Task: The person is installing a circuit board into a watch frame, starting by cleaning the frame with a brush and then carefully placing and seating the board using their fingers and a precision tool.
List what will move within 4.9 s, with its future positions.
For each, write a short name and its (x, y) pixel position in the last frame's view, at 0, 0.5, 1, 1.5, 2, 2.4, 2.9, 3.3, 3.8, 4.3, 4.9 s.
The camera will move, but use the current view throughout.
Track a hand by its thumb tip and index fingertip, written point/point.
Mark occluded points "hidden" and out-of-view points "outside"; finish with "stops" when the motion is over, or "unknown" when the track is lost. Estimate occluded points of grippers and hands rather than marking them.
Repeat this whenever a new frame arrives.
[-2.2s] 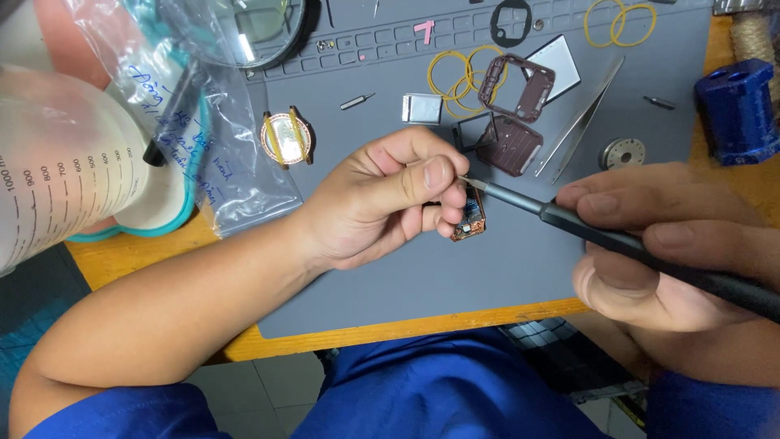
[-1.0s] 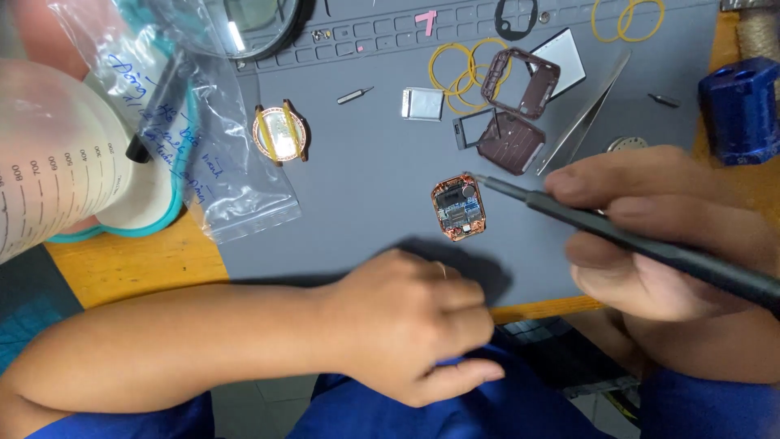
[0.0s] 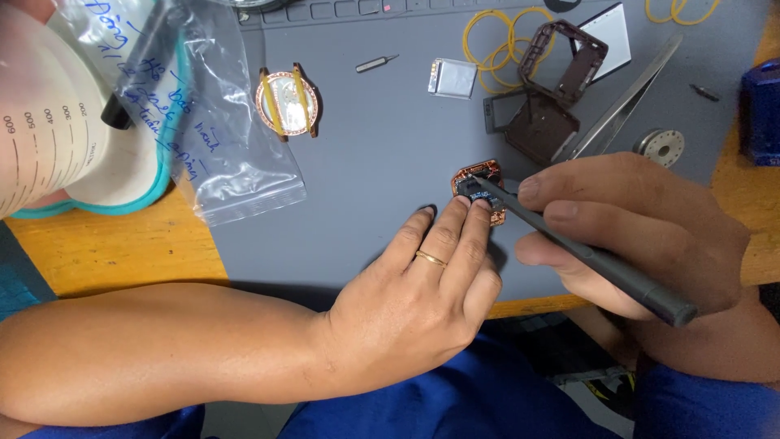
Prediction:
black precision screwdriver: (585, 251) (580, 252) (576, 251) (570, 253) (553, 252) (562, 217) (570, 221) (556, 237) (562, 240) (553, 243) (556, 233)
copper watch frame with circuit board: (479, 193) (477, 195) (476, 196) (477, 197) (474, 208) (476, 219) (479, 216) (478, 218) (486, 215) stops
left hand: (484, 278)/(480, 249) (480, 279)/(476, 248) (479, 279)/(474, 250) (479, 283)/(482, 247) (476, 286)/(483, 242) (477, 290)/(487, 249) stops
right hand: (519, 246)/(557, 215) (514, 244)/(549, 212) (515, 247)/(548, 215) (507, 245)/(539, 217) (488, 242)/(525, 216) (486, 223)/(533, 193) (505, 233)/(537, 177) (492, 236)/(535, 209) (503, 240)/(539, 216) (501, 243)/(530, 219) (501, 242)/(528, 207)

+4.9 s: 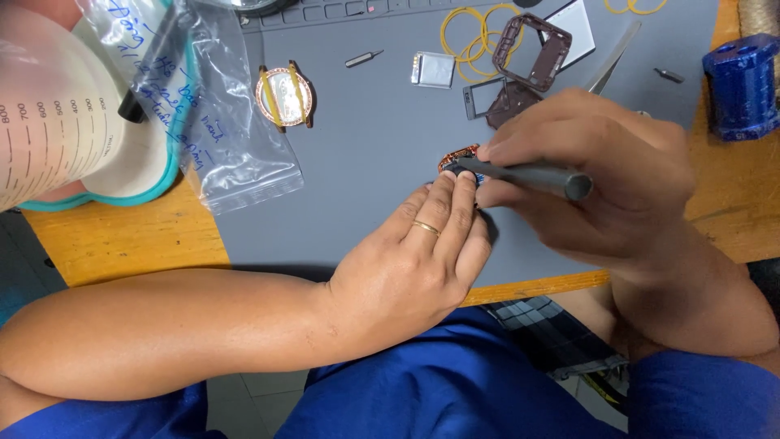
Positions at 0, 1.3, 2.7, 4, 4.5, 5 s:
black precision screwdriver: (524, 174) (517, 188) (526, 191) (525, 202) (527, 195) (519, 194)
right hand: (476, 187)/(498, 154) (478, 189)/(505, 167) (494, 196)/(498, 152) (485, 204)/(497, 178) (482, 191)/(493, 166) (485, 189)/(495, 163)

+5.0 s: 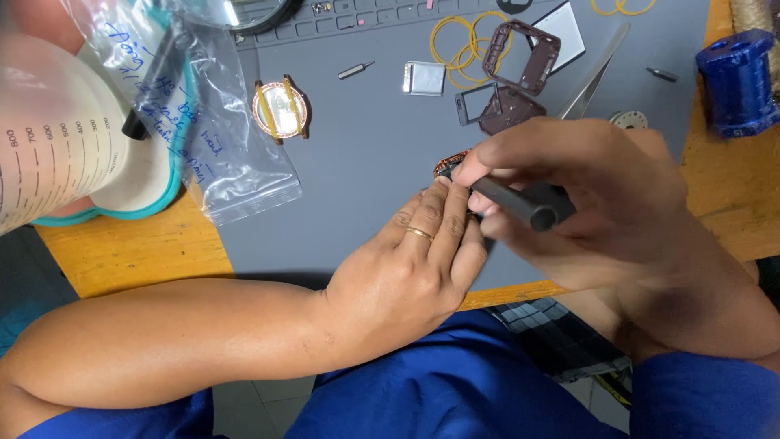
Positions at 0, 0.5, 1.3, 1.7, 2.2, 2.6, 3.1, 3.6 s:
black precision screwdriver: (506, 199) (513, 195) (501, 202) (518, 190) (508, 217) (509, 212) stops
left hand: (470, 249)/(471, 219) (466, 267)/(476, 220) (465, 256)/(472, 208) stops
right hand: (473, 194)/(480, 168) (465, 204)/(496, 174) (472, 205)/(485, 178) (473, 204)/(500, 166) (482, 204)/(476, 201) (474, 202)/(484, 194) (463, 199)/(490, 202) (464, 193)/(488, 195)

